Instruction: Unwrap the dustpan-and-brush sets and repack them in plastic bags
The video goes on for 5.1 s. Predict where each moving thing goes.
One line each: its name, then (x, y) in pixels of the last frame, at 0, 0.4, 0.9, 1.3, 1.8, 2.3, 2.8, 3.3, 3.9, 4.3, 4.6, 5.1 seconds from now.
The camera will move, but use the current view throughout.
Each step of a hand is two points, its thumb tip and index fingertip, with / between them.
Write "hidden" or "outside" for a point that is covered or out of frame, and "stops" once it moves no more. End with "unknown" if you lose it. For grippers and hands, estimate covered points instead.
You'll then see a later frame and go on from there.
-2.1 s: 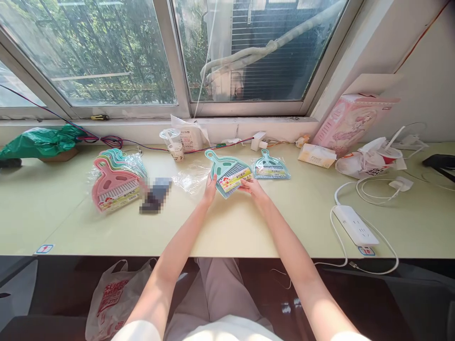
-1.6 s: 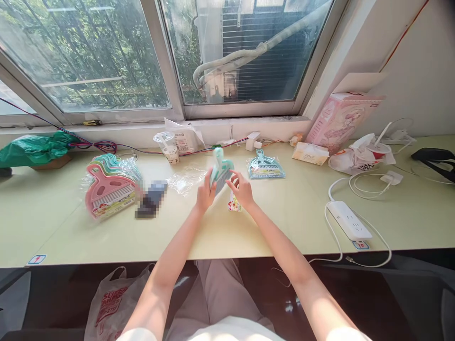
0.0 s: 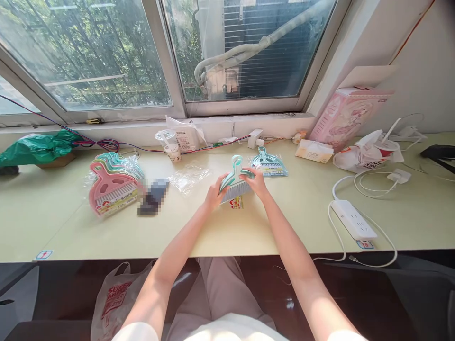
mint green dustpan: (232, 184) (231, 182) (230, 182) (212, 170) (209, 170) (225, 176) (220, 171) (227, 168) (225, 182) (227, 181) (218, 183) (219, 182)
mint green brush: (235, 183) (233, 183) (233, 182) (214, 171) (211, 171) (225, 175) (220, 170) (228, 167) (226, 181) (229, 180) (218, 181) (218, 180)
yellow label card: (237, 202) (237, 202) (237, 202) (237, 202) (236, 203) (230, 186) (226, 179) (232, 176) (232, 182) (234, 181) (223, 184) (222, 185)
clear plastic bag: (189, 178) (189, 178) (189, 178) (189, 178) (189, 178) (189, 178) (189, 178) (189, 178) (181, 183) (186, 178) (192, 168) (197, 165)
left hand: (229, 186)/(229, 174) (225, 181)/(227, 175) (224, 182)/(227, 173) (203, 170)/(204, 169) (203, 171)/(199, 171) (217, 176)/(217, 173) (220, 179)/(211, 170) (203, 170)/(206, 165) (201, 184)/(198, 181) (195, 180)/(199, 181) (200, 176)/(204, 174) (212, 180)/(215, 177)
right hand: (238, 175)/(238, 170) (236, 175)/(238, 171) (235, 175)/(237, 172) (240, 177)/(237, 171) (235, 194)/(233, 187) (238, 179)/(240, 179) (237, 174)/(245, 166) (239, 177)/(240, 175) (239, 183)/(240, 180) (241, 182)/(243, 179) (230, 184)/(230, 181) (227, 183)/(228, 181)

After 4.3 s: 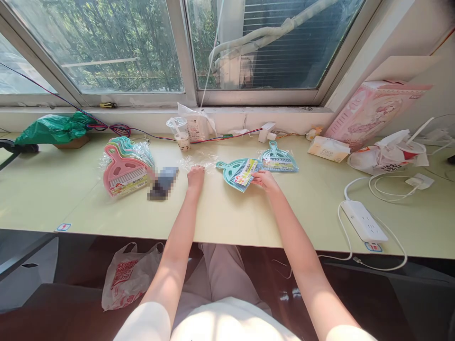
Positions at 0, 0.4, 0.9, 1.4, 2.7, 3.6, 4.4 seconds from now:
mint green dustpan: (236, 172) (227, 173) (228, 172) (231, 162) (234, 166) (237, 169) (226, 169)
mint green brush: (237, 171) (227, 172) (227, 170) (231, 161) (234, 165) (238, 167) (227, 167)
yellow label card: (246, 171) (235, 173) (234, 174) (240, 168) (245, 169) (249, 169) (239, 172)
clear plastic bag: (199, 164) (208, 152) (217, 147) (225, 138) (217, 149) (216, 157) (222, 157)
left hand: (204, 170)/(207, 171) (209, 166)/(213, 164) (221, 170)/(225, 168) (216, 160)/(214, 153) (211, 162)/(197, 151) (212, 165)/(205, 161) (205, 159)/(215, 157)
right hand: (250, 174)/(252, 172) (239, 175)/(239, 173) (237, 174)/(237, 172) (241, 172)/(241, 169) (247, 170)/(247, 168) (247, 173)/(250, 171) (239, 174)/(238, 172)

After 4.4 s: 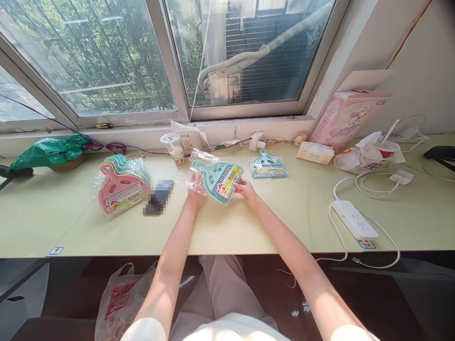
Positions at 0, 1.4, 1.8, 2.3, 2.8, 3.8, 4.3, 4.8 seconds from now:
mint green dustpan: (220, 179) (230, 168) (234, 168) (238, 170) (235, 175) (224, 170) (223, 173) (226, 173)
mint green brush: (220, 177) (230, 166) (234, 166) (238, 170) (235, 173) (224, 168) (222, 172) (226, 171)
yellow label card: (229, 182) (236, 177) (240, 178) (242, 176) (238, 181) (227, 174) stops
clear plastic bag: (208, 170) (226, 165) (233, 165) (237, 168) (234, 172) (223, 168) (222, 173) (225, 173)
left hand: (198, 171)/(208, 168) (227, 180)/(217, 170) (231, 181)/(219, 169) (238, 185)/(224, 173) (231, 181)/(228, 177) (219, 177)/(220, 175) (215, 179)/(217, 178) (212, 173)/(210, 172)
right hand: (232, 183)/(231, 181) (242, 176)/(245, 174) (247, 172)/(250, 171) (252, 174)/(255, 175) (247, 173)/(248, 176) (240, 177)/(245, 170) (240, 181)/(243, 170) (240, 181)/(249, 168)

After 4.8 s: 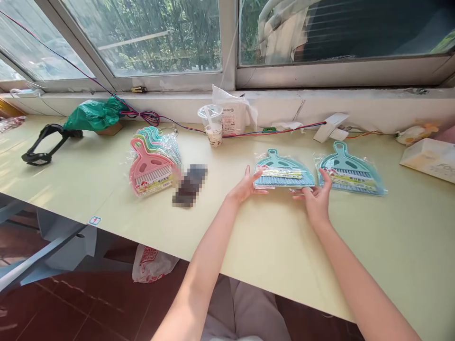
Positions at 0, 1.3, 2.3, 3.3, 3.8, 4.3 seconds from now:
mint green dustpan: (282, 171) (286, 169) (287, 166) (286, 169) (448, 154) (365, 180)
mint green brush: (282, 169) (286, 167) (288, 164) (288, 165) outside (366, 177)
yellow label card: (280, 173) (285, 171) (283, 168) (279, 172) (434, 159) (362, 183)
clear plastic bag: (281, 170) (285, 169) (287, 166) (285, 170) (442, 156) (364, 180)
left hand: (264, 170)/(255, 164) (268, 180)/(264, 174) (266, 173)/(266, 171) (262, 177)/(257, 163) (326, 196)/(317, 165) (324, 179)/(323, 172)
right hand: (302, 188)/(320, 170) (310, 190)/(310, 178) (309, 182)/(308, 182) (299, 185)/(304, 170) (448, 193)/(429, 178) (388, 191)/(388, 187)

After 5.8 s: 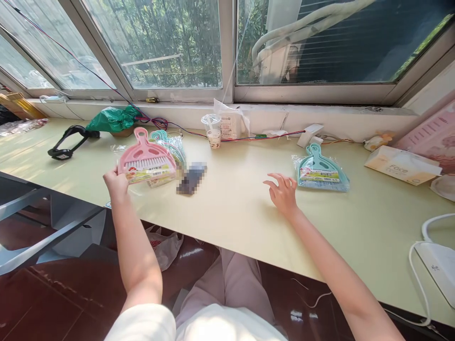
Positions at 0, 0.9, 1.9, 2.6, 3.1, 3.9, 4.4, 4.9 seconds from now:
pink dustpan: hidden (253, 155) (256, 174) (283, 167) (261, 165) (276, 175) (268, 171) (221, 147)
pink brush: hidden (252, 154) (256, 173) (282, 165) (260, 164) (278, 172) (274, 174) (301, 181)
yellow label card: hidden (254, 165) (265, 179) (291, 173) (267, 175) (293, 201) stops
clear plastic bag: hidden (252, 155) (252, 165) (233, 165) (230, 162) stops
right hand: (275, 187)/(264, 183) (259, 176)/(256, 174) (268, 178)/(269, 174) (295, 174)/(296, 170) (270, 176)/(270, 176) (271, 177)/(274, 172) (274, 172)/(276, 169) (299, 176)/(298, 170)

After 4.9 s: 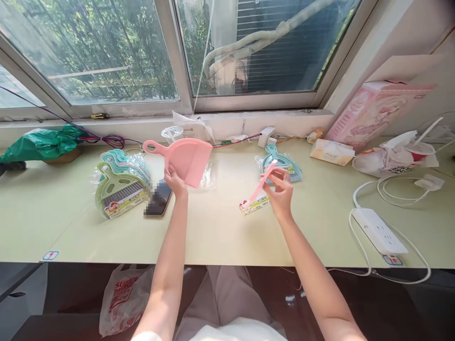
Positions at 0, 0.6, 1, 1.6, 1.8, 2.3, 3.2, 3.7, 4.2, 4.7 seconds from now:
pink dustpan: (186, 160) (233, 195) (230, 194) (228, 188) (228, 190) (228, 190) (221, 179) (220, 180) (226, 178) (235, 179)
pink brush: (263, 181) (279, 213) (269, 211) (228, 188) (228, 189) (228, 189) (221, 178) (219, 178) (225, 176) (234, 177)
yellow label card: (256, 203) (256, 203) (256, 203) (256, 203) (256, 203) (256, 203) (253, 266) (224, 185) (232, 187) (241, 183)
left hand: (180, 161)/(186, 157) (223, 183)/(226, 182) (222, 180)/(224, 180) (223, 180)/(224, 173) (223, 180)/(224, 176) (223, 180)/(222, 178) (216, 181)/(214, 171) (216, 180)/(215, 169) (224, 186)/(221, 169) (211, 184)/(213, 180)
right hand: (260, 177)/(259, 172) (284, 202)/(283, 200) (269, 199)/(271, 197) (228, 175)/(228, 166) (227, 174)/(229, 170) (226, 173)/(227, 169) (268, 252)/(253, 249) (233, 187)/(223, 181) (234, 182)/(235, 178) (242, 181)/(245, 178)

